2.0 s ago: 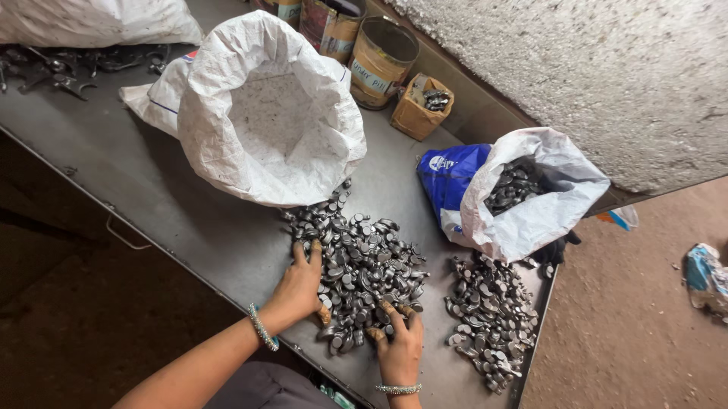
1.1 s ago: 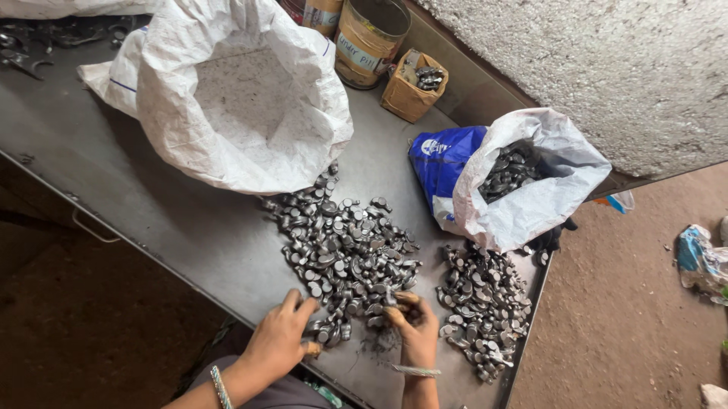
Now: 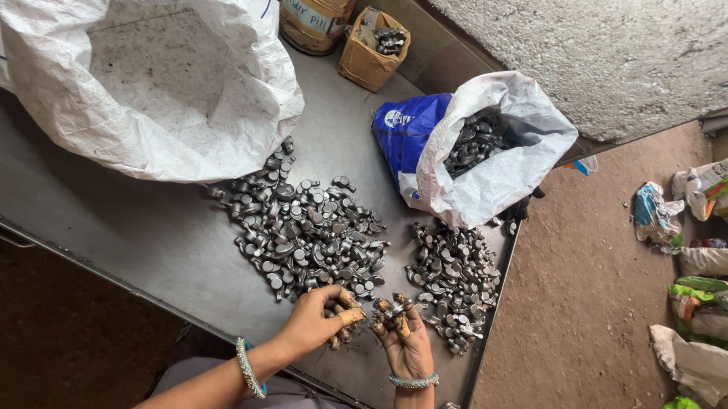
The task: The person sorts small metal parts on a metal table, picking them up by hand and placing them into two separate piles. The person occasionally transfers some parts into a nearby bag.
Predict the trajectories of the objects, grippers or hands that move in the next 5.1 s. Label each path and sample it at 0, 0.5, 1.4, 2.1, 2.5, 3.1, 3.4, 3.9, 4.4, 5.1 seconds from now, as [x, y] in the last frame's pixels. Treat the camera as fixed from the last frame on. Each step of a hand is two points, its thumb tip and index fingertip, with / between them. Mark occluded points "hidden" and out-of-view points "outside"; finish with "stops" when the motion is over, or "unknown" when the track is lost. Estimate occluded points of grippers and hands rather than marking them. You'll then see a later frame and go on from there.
handful of small metal parts: [340, 318] [341, 308] [345, 296] [348, 297] [348, 301] [350, 306] [345, 299] [347, 303] stops
small metal part: hidden hidden hidden [393, 274] [395, 301] [388, 299] hidden hidden hidden hidden
left hand: [359, 313]/[352, 311] [350, 272]/[362, 292] [345, 259]/[359, 276] [345, 265]/[355, 275] [348, 265]/[362, 284] [351, 270]/[367, 284] [344, 268]/[354, 276] [350, 272]/[356, 285] [346, 271]/[363, 282] [349, 277]/[361, 290]
right hand: [401, 320]/[401, 300] [387, 297]/[387, 271] [398, 315]/[403, 297] [382, 278]/[392, 269] [401, 315]/[420, 287] [404, 301]/[394, 283] [381, 256]/[382, 240] [400, 286]/[403, 277] [390, 263]/[397, 252] [405, 283]/[405, 270]

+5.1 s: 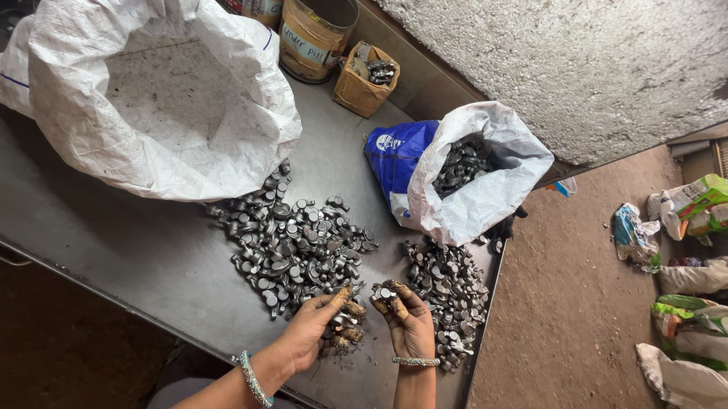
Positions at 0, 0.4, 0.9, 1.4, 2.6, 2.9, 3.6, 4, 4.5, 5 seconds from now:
handful of small metal parts: [340, 324] [340, 324] [333, 318] [313, 310] [323, 343] [325, 341] [326, 345] [325, 330] [330, 319] [330, 320]
left hand: [342, 294]/[354, 308] [341, 293]/[352, 306] [330, 288]/[338, 297] [310, 280]/[322, 287] [336, 323]/[342, 322] [336, 321]/[344, 321] [343, 310]/[346, 327] [328, 301]/[338, 304] [334, 288]/[341, 292] [334, 292]/[341, 295]
right hand: [397, 301]/[396, 288] [404, 304]/[399, 293] [443, 276]/[454, 271] [367, 287]/[383, 275] [371, 342]/[417, 314] [375, 335]/[393, 307] [382, 324]/[373, 314] [360, 295]/[363, 272] [371, 302]/[376, 288] [395, 295]/[399, 278]

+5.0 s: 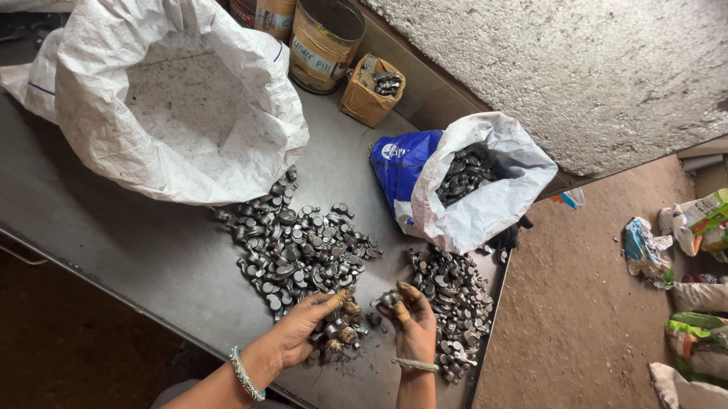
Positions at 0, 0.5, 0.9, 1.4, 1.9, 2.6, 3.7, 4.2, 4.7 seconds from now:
handful of small metal parts: [333, 326] [329, 324] [324, 319] [328, 324] [330, 327] [339, 341] [340, 343] [432, 257] hidden
small metal part: hidden hidden hidden [378, 320] [375, 322] [386, 334] [379, 323] hidden hidden
left hand: [338, 298]/[344, 301] [338, 290]/[351, 292] [327, 285]/[337, 289] [335, 293]/[347, 296] [335, 296]/[343, 300] [349, 316]/[357, 314] [348, 317]/[355, 320] [444, 232]/[448, 237] [381, 317]/[390, 280]
right hand: [399, 304]/[403, 287] [381, 317]/[386, 298] [350, 319]/[365, 299] [376, 333]/[390, 313] [380, 329]/[389, 315] [411, 326]/[398, 321] [380, 336]/[400, 323] [383, 339]/[383, 310] [381, 328]/[390, 312]

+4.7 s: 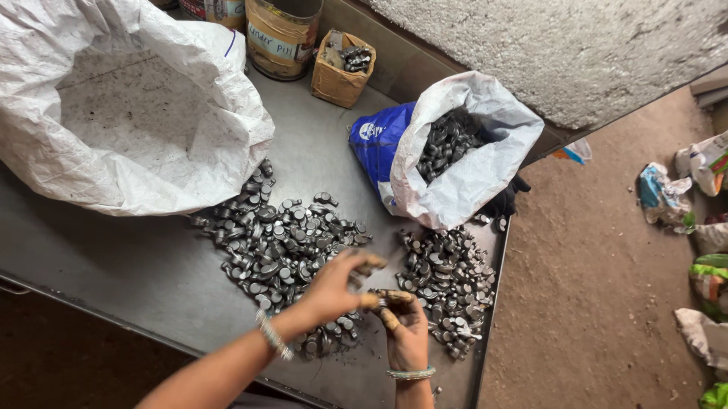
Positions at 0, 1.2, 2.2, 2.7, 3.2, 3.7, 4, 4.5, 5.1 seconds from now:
small metal part: [382, 301] [372, 309] [377, 317] hidden hidden hidden hidden hidden hidden
small metal part: hidden hidden hidden hidden [375, 304] [379, 321] hidden hidden hidden
left hand: [379, 303]/[385, 265] [361, 318]/[354, 298] [358, 313]/[359, 305] [312, 346]/[300, 284] [318, 333]/[319, 275] [356, 324]/[364, 290] [350, 318]/[355, 297] [346, 317]/[346, 296] [343, 357]/[344, 334]
right hand: [385, 313]/[393, 295] [386, 320]/[396, 300] [385, 319]/[380, 310] [370, 313]/[379, 287] [386, 311]/[389, 301] [389, 322]/[383, 310] [383, 323]/[384, 311] [367, 309]/[388, 295] [396, 333]/[402, 306]

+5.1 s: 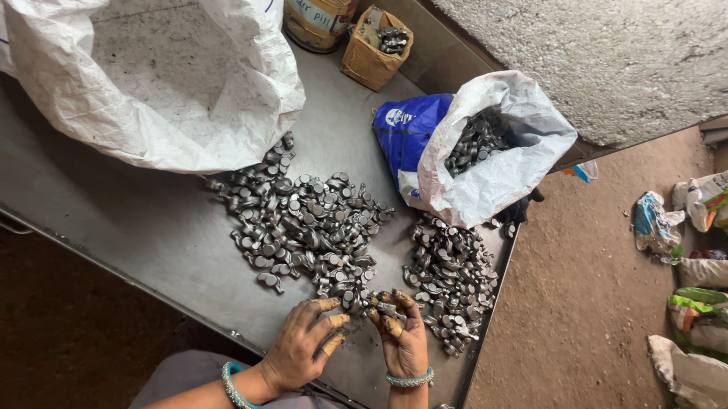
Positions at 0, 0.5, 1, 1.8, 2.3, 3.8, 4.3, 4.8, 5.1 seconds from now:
small metal part: hidden hidden hidden hidden hidden [374, 300] [359, 313] [355, 316] hidden
left hand: [337, 339]/[341, 317] [337, 335]/[342, 314] [341, 342]/[346, 315] [317, 319]/[317, 299] [316, 325]/[315, 304] [343, 334]/[340, 303] [348, 316]/[350, 309] [341, 325]/[338, 311] [342, 330]/[340, 314]
right hand: [390, 323]/[399, 297] [402, 292]/[409, 274] [367, 339]/[378, 320] [334, 334]/[341, 308] [404, 279]/[419, 266] [387, 306]/[391, 286] [379, 311]/[373, 304] [370, 307]/[374, 293] [373, 261]/[391, 240]

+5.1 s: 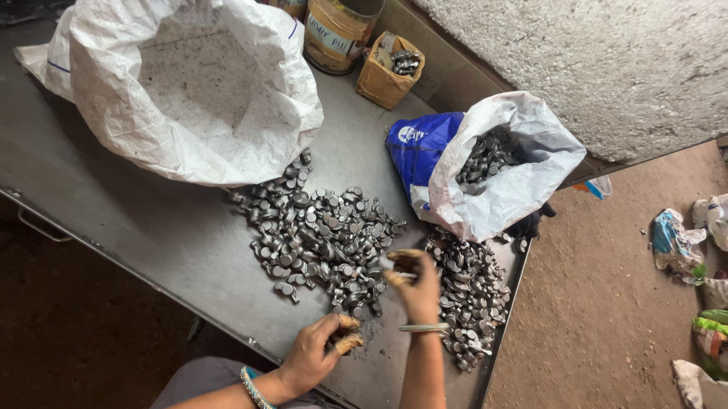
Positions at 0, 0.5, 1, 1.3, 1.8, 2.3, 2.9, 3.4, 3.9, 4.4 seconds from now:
small metal part: hidden [391, 296] [364, 323] [403, 309] hidden hidden hidden hidden hidden hidden
small metal part: hidden hidden hidden hidden hidden [362, 327] [367, 334] [369, 340] [361, 333] [431, 305]
left hand: [354, 341]/[353, 325] [355, 335]/[351, 307] [350, 332]/[349, 315] [352, 332]/[348, 320] [349, 331]/[347, 317] [351, 336]/[352, 317] [357, 342]/[348, 333] [356, 345]/[350, 333] [352, 339]/[351, 325] [355, 339]/[344, 317]
right hand: [385, 274]/[403, 252] [391, 307]/[397, 283] [368, 337]/[372, 313] [412, 315]/[410, 301] [383, 302]/[393, 289] [380, 330]/[379, 315] [384, 323]/[375, 323] [381, 328]/[377, 323] [370, 341]/[376, 322] [434, 312]/[433, 305]

